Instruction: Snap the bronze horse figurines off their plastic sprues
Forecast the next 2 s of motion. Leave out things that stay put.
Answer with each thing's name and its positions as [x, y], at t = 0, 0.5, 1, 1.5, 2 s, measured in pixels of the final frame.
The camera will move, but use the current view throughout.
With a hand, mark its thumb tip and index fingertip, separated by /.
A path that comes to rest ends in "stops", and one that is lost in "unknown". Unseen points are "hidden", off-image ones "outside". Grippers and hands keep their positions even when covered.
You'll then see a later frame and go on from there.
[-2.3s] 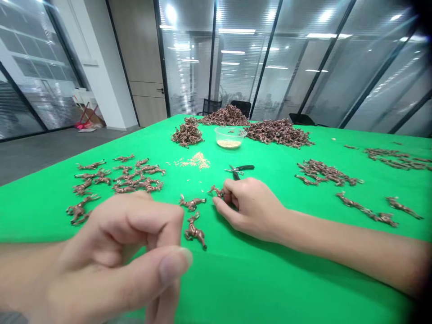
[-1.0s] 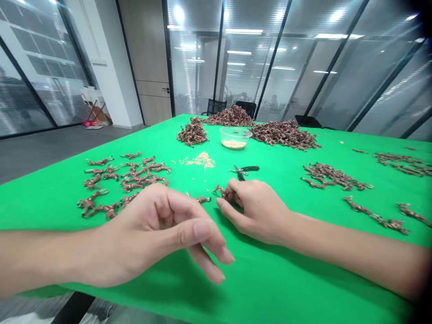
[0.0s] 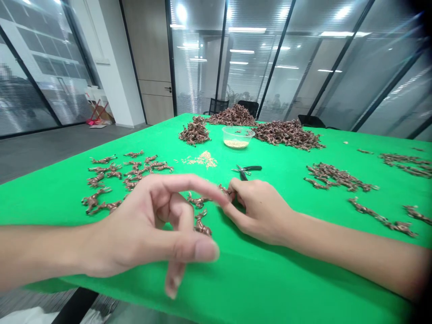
bronze horse figurine: [227, 192] [229, 190] [233, 182] [228, 185] [225, 193]
left hand: [218, 252]/[225, 220] [206, 181]/[187, 237] [211, 184]/[217, 204] [222, 210]/[217, 208] [224, 207]/[218, 208]
right hand: [221, 201]/[234, 204] [225, 193]/[236, 202] [232, 189]/[240, 198] [227, 194]/[237, 209] [224, 203]/[233, 211]

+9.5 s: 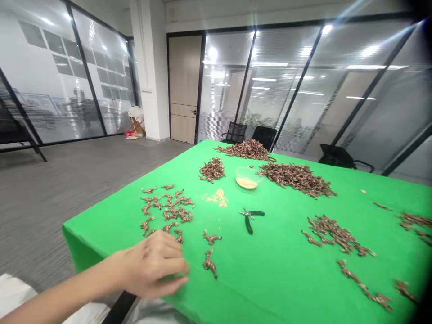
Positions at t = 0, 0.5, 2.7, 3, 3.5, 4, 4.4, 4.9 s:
bronze horse figurine: [212, 238] [215, 230] [215, 223] [218, 224] [221, 229] [221, 227] [221, 230] [217, 229]
left hand: [184, 276]/[185, 280] [209, 234]/[209, 230] [214, 230]/[214, 225] [217, 231]/[216, 227] [221, 234]/[219, 231] [219, 231]/[220, 228] [220, 233]/[223, 231] [220, 237]/[224, 232]

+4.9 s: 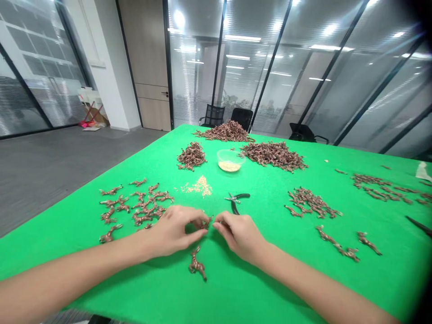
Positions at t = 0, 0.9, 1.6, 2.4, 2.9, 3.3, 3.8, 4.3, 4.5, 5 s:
bronze horse figurine: [202, 223] [202, 224] [204, 227] [202, 236] [203, 236] [198, 245] [197, 240] [196, 237] [196, 231] [199, 233]
left hand: [205, 232]/[209, 225] [204, 230]/[206, 228] [206, 235]/[210, 232] [203, 245]/[205, 243] [204, 245]/[199, 248] [200, 251]/[195, 253] [198, 251]/[196, 252] [200, 246]/[201, 247] [205, 239]/[204, 236] [205, 252]/[211, 232]
right hand: [216, 223]/[216, 227] [215, 223]/[220, 228] [210, 232]/[217, 235] [207, 237]/[214, 242] [205, 239]/[213, 241] [202, 249]/[212, 248] [206, 249]/[209, 251] [207, 242]/[209, 246] [208, 236]/[211, 240] [209, 235]/[211, 240]

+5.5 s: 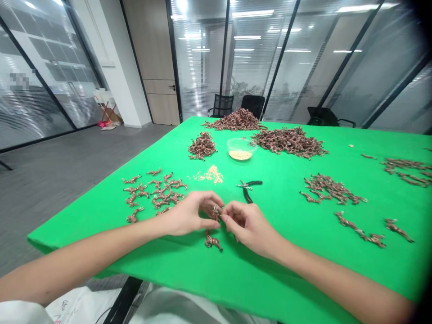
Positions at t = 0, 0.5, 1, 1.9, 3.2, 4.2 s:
left hand: [222, 229]/[224, 210] [226, 221]/[226, 203] [226, 222]/[229, 213] [226, 221]/[229, 213] [226, 221]/[229, 212] [226, 227]/[226, 222]

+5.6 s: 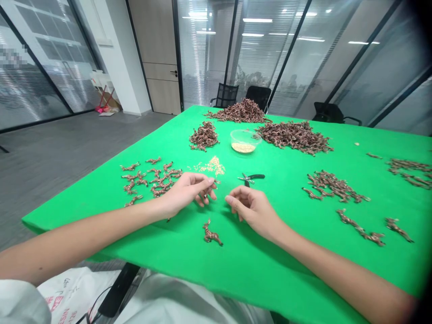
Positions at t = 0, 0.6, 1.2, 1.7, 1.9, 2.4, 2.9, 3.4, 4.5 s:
bronze horse figurine: [211, 184] [202, 179] [204, 178] [208, 180] [210, 187] [216, 201] [221, 215] [221, 205] [224, 198]
left hand: [219, 180]/[216, 191] [212, 169]/[207, 173] [212, 172]/[210, 176] [216, 177]/[214, 181] [220, 191]/[219, 191] [222, 216]/[225, 216] [221, 216]/[226, 216] [226, 206]/[228, 206] [226, 207]/[230, 200]
right hand: [225, 199]/[228, 203] [218, 223]/[216, 190] [229, 203]/[222, 196] [237, 213]/[231, 211] [240, 221]/[230, 212] [240, 227]/[230, 213] [239, 218]/[240, 223] [229, 188]/[233, 194] [224, 191]/[227, 198]

